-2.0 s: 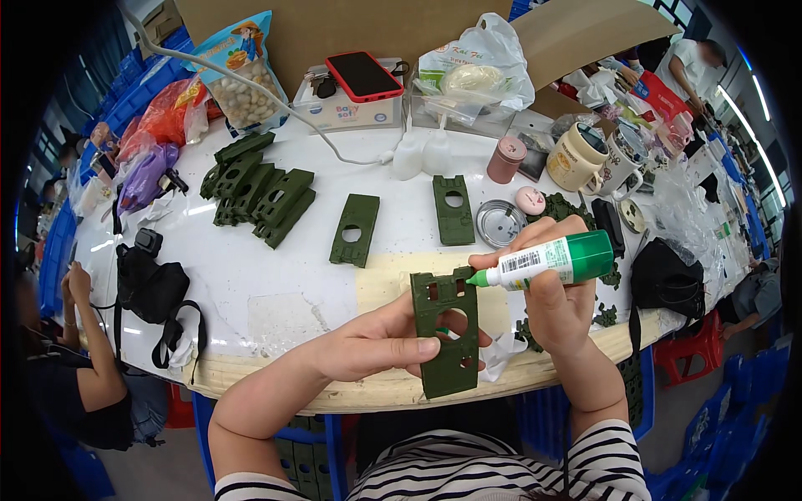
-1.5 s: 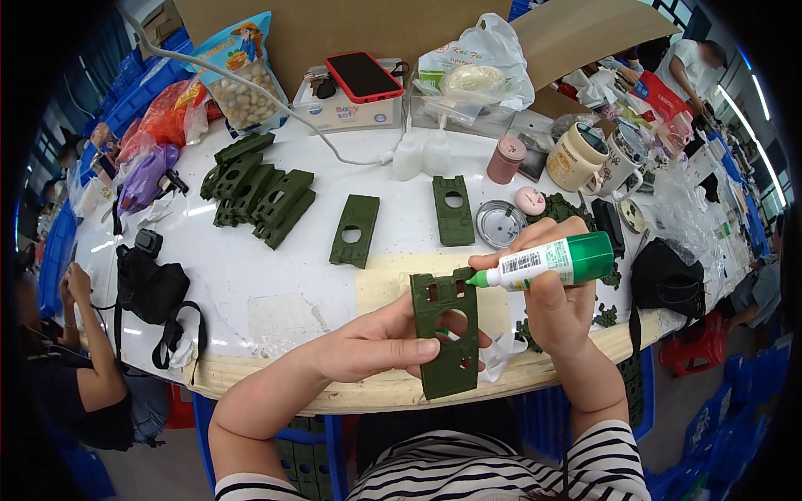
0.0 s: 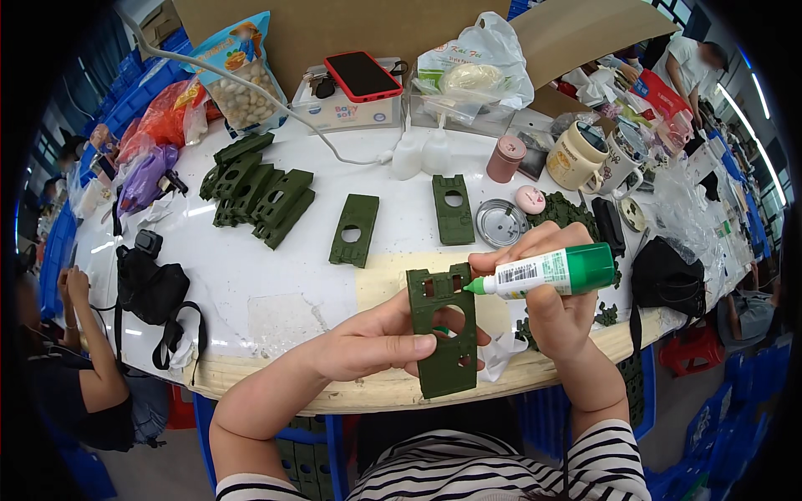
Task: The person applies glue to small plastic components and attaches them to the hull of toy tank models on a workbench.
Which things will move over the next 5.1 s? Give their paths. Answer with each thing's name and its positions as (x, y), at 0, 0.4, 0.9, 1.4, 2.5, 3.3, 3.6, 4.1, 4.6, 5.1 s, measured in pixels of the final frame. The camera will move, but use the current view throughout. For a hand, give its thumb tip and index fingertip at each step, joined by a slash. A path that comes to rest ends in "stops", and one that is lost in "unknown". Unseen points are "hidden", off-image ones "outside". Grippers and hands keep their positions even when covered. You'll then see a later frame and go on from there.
green and white glue bottle: (546, 273) (552, 265) (574, 244) (570, 253) (669, 263) (536, 273) (552, 266) (544, 265) (536, 263) (536, 266)
green toy tank hull: hidden (445, 330) (365, 294) (304, 290) (313, 272) stops
green toy tank hull: (283, 197) (283, 197) (283, 197) (283, 197) (303, 181) (419, 284) (420, 279) (425, 298) stops
right hand: (529, 295)/(528, 250) (557, 283)/(533, 249) (593, 254)/(560, 226) (592, 265)/(556, 232) (690, 300)/(656, 238) (547, 299)/(514, 260) (588, 278)/(546, 245) (522, 294)/(531, 244) (515, 286)/(520, 242) (512, 290)/(519, 245)

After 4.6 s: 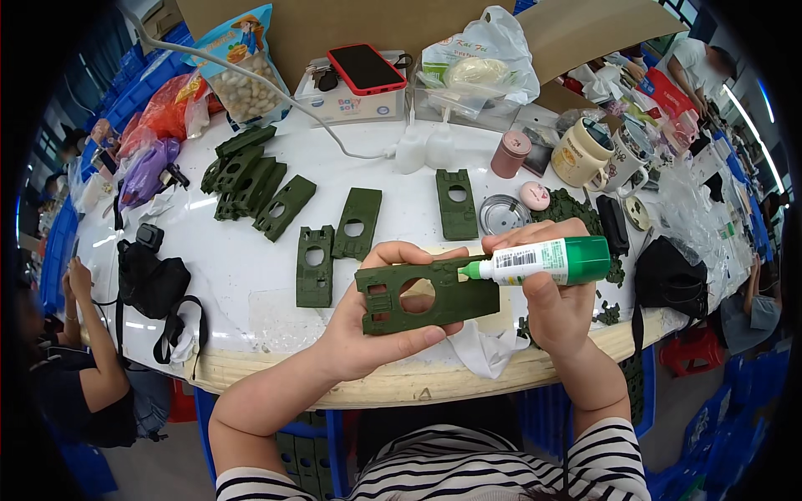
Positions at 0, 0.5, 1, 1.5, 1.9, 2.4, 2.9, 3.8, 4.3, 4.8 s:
green and white glue bottle: (540, 262) (540, 264) (540, 267) (542, 267) (544, 267) (541, 270) (540, 271) (533, 273) (526, 282) (524, 283)
green toy tank hull: (427, 294) (428, 294) (428, 296) (428, 296) (427, 294) (426, 294) (426, 295) (455, 333) stops

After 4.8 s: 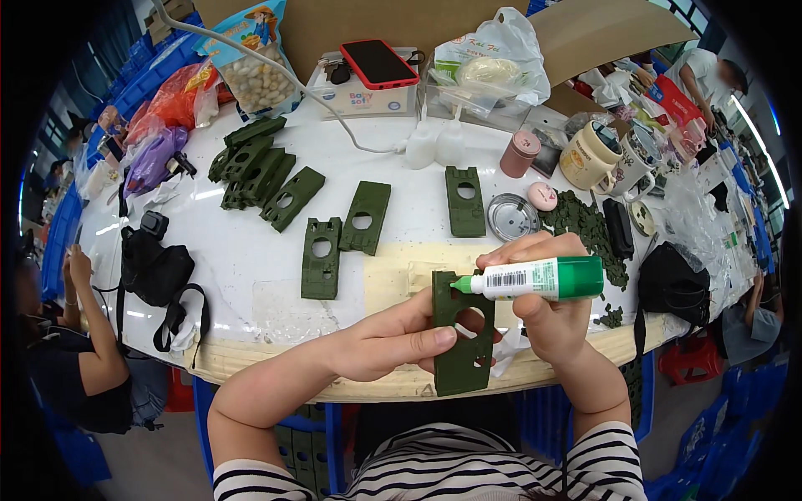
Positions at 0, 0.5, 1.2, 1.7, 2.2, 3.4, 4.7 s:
green and white glue bottle: (533, 279) (535, 278) (532, 283) (532, 283) (567, 256) (561, 258) (572, 252)
left hand: (456, 331)/(484, 293) (458, 332)/(484, 292) (454, 329)/(483, 291) (454, 328)/(482, 292) (447, 317)/(477, 275) stops
right hand: (505, 311)/(515, 256) (509, 309)/(517, 256) (501, 317)/(514, 264) (502, 317)/(513, 263) (568, 277)/(545, 237) (556, 277)/(536, 243) (586, 266)/(556, 234)

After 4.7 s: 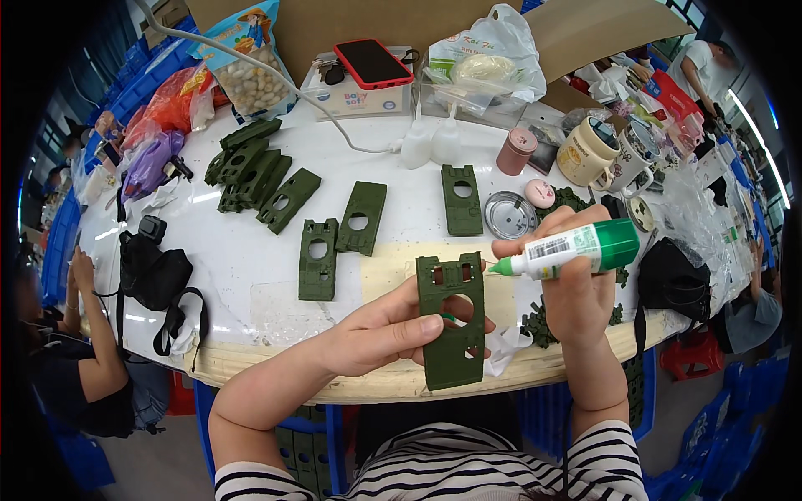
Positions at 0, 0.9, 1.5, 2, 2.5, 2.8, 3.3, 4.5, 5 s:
green and white glue bottle: (569, 250) (577, 226) (575, 222) (578, 230) (554, 273) (541, 302) (553, 296) (540, 254) (539, 254)
green toy tank hull: (452, 321) (266, 281) (295, 271) stops
green toy tank hull: (289, 200) (289, 200) (288, 201) (308, 208) (440, 252) (427, 269) (425, 280) (433, 288) (432, 288)
left hand: (441, 316)/(474, 270) (257, 269)/(257, 255) (285, 214)/(271, 200) (313, 231)/(295, 181) (425, 277)/(413, 183) (431, 302)/(396, 195) (431, 326)/(421, 228) (446, 331)/(421, 246) (446, 331)/(421, 246)
right hand: (584, 264)/(553, 232) (591, 227)/(575, 201) (592, 220)/(573, 198) (595, 236)/(562, 214) (557, 309)/(526, 262) (537, 351)/(518, 288) (558, 346)/(526, 287) (531, 268)/(525, 234) (530, 268)/(524, 236)

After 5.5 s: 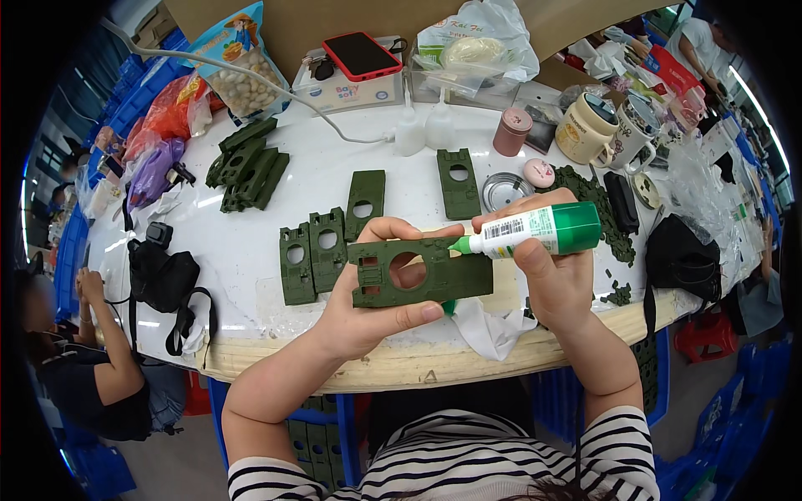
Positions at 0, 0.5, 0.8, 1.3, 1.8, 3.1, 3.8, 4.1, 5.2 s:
green and white glue bottle: (533, 232) (534, 239) (533, 238) (543, 230) (530, 248) hidden (504, 264) (504, 264) (537, 234)
green toy tank hull: (420, 271) (419, 269) (419, 269) (418, 269) (452, 317) (453, 324) (452, 323) (452, 323) (444, 315)
left hand: (442, 314)/(412, 231) (439, 312)/(409, 230) (441, 311)/(410, 229) (434, 311)/(421, 229) (446, 331)/(476, 267) (441, 341)/(481, 279) (440, 340)/(478, 285) (441, 340)/(477, 284) (435, 332)/(472, 262)
right hand: (522, 245)/(516, 215) (524, 255)/(512, 221) (522, 256)/(510, 221) (543, 241)/(523, 212) (528, 272)/(506, 234) unknown

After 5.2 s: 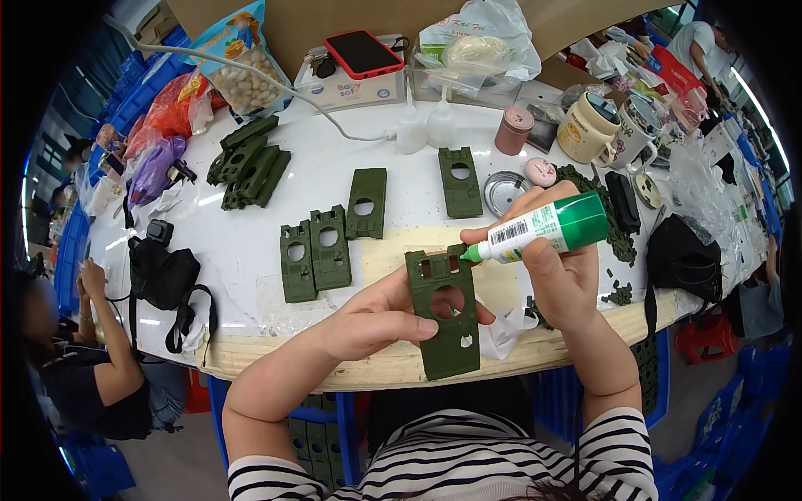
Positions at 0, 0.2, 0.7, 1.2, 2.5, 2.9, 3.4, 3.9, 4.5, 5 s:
green and white glue bottle: (540, 229) (539, 229) (539, 232) (540, 233) (548, 223) (562, 263) (489, 318) stops
green toy tank hull: (445, 313) (445, 313) (444, 313) (445, 312) (438, 307) (338, 195) (367, 221) (402, 257) (406, 255) (390, 239)
small green plastic component: hidden hidden hidden hidden hidden hidden hidden hidden (575, 183) (485, 227)
left hand: (436, 330)/(473, 260) (436, 331)/(475, 257) (435, 330)/(475, 255) (434, 330)/(473, 258) (429, 321)/(467, 247) (322, 199)/(344, 150) (354, 237)/(373, 177) (395, 285)/(418, 210) (417, 292)/(409, 213) (403, 266)/(395, 201)
right hand: (539, 236)/(520, 219) (537, 242)/(519, 221) (522, 250)/(515, 218) (530, 249)/(517, 218) (563, 226)/(532, 208) (523, 280)/(538, 234) (509, 326)/(498, 297) (572, 221)/(574, 213) (581, 193)/(584, 187) (494, 227)/(485, 216)

